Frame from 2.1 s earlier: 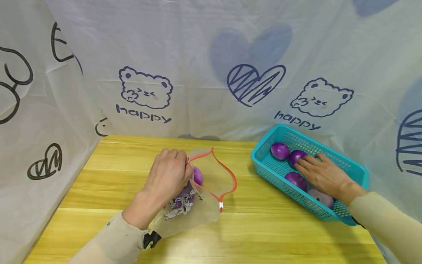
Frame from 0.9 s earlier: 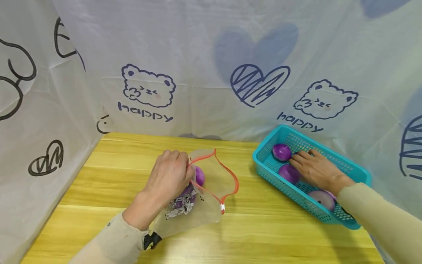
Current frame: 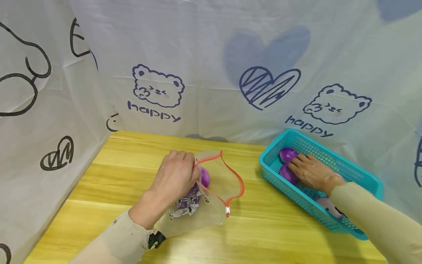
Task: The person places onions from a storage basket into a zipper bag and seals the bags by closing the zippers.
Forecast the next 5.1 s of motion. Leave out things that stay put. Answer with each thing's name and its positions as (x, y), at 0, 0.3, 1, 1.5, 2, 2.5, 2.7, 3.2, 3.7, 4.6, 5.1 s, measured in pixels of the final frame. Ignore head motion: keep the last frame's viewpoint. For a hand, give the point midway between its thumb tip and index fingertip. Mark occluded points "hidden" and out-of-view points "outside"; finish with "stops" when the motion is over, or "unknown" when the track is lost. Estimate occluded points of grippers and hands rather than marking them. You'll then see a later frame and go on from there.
clear zipper bag with red seal: (204, 197) (204, 196) (205, 197) (205, 196) (204, 196) (204, 194) (204, 195) (203, 193) (198, 195) (197, 185) (203, 192)
bright purple onion: (288, 173) (286, 172) (288, 168) (291, 162) (289, 152) (286, 141) (283, 138) (256, 145) (222, 168) (198, 180) (197, 186)
left hand: (192, 166) (192, 167) (193, 166) (193, 167) (194, 166) (192, 164) (193, 163) (191, 160) (191, 159) (187, 151) (195, 156)
right hand: (287, 171) (284, 169) (285, 167) (288, 162) (287, 151) (286, 141) (283, 139) (257, 147) (224, 168) (231, 170) (228, 174)

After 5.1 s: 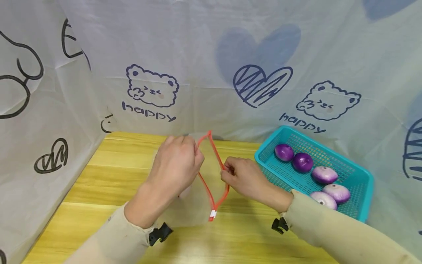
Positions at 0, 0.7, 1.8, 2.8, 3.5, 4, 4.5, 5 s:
bright purple onion: (193, 183) (193, 190) (192, 196) stops
right hand: (223, 172) (231, 166) (234, 170) (260, 150) (286, 143) (289, 155) (296, 159) (295, 158)

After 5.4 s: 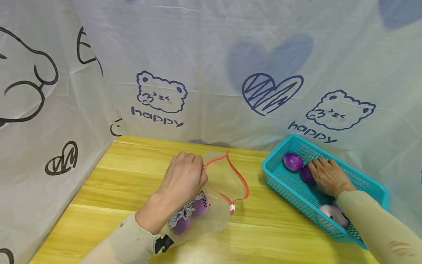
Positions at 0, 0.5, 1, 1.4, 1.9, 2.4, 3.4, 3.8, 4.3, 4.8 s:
clear zipper bag with red seal: (208, 201) (208, 201) (208, 201) (208, 201) (207, 201) (207, 200) (201, 199) (200, 199) (200, 194) (210, 202)
dark purple onion: (307, 174) (309, 172) (311, 168) (310, 165) (302, 159) (283, 156) (220, 172) (203, 186) (201, 185) hidden
left hand: (198, 169) (198, 169) (198, 169) (198, 169) (198, 168) (196, 166) (196, 163) (195, 163) (191, 160) (202, 167)
right hand: (306, 170) (307, 171) (310, 168) (306, 163) (299, 158) (281, 153) (218, 166) (218, 165) (237, 178) (234, 180)

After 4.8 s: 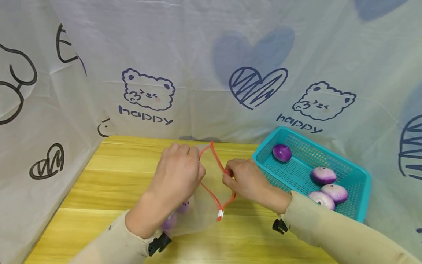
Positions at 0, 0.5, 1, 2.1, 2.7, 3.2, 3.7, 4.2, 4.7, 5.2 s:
right hand: (225, 174) (232, 174) (233, 175) (260, 150) (281, 140) (283, 147) (280, 150) stops

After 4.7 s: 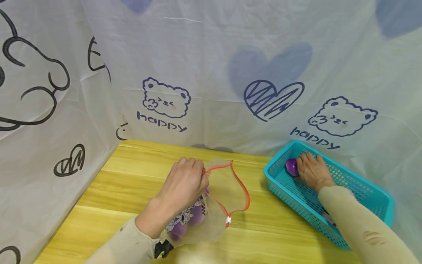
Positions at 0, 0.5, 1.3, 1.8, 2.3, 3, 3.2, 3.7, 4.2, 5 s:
clear zipper bag with red seal: (207, 205) (206, 205) (207, 204) (206, 201) (203, 200) (203, 202) (202, 201) (200, 202) (196, 196) (209, 201)
small purple onion: (293, 167) (293, 165) (296, 149) (277, 149) (237, 164) (218, 177) (216, 178) (206, 189) (207, 193) (209, 197)
left hand: (200, 174) (199, 175) (200, 169) (198, 167) (197, 163) (203, 160) (202, 160) (200, 162) (190, 159) (204, 168)
right hand: (292, 169) (293, 165) (298, 151) (279, 152) (243, 165) (220, 176) (216, 175) (209, 176) (219, 171) (234, 176)

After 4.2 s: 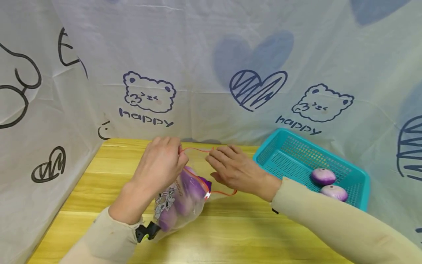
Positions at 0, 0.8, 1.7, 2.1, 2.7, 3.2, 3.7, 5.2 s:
clear zipper bag with red seal: (187, 191) (201, 194) (208, 195) (208, 195) (206, 194) stops
small purple onion: (198, 187) (201, 191) (208, 192) stops
left hand: (179, 154) (194, 162) (201, 166) (200, 168) (198, 169) (195, 169) stops
right hand: (209, 164) (224, 168) (233, 169) (248, 163) (270, 161) (291, 162) (306, 164) (307, 170)

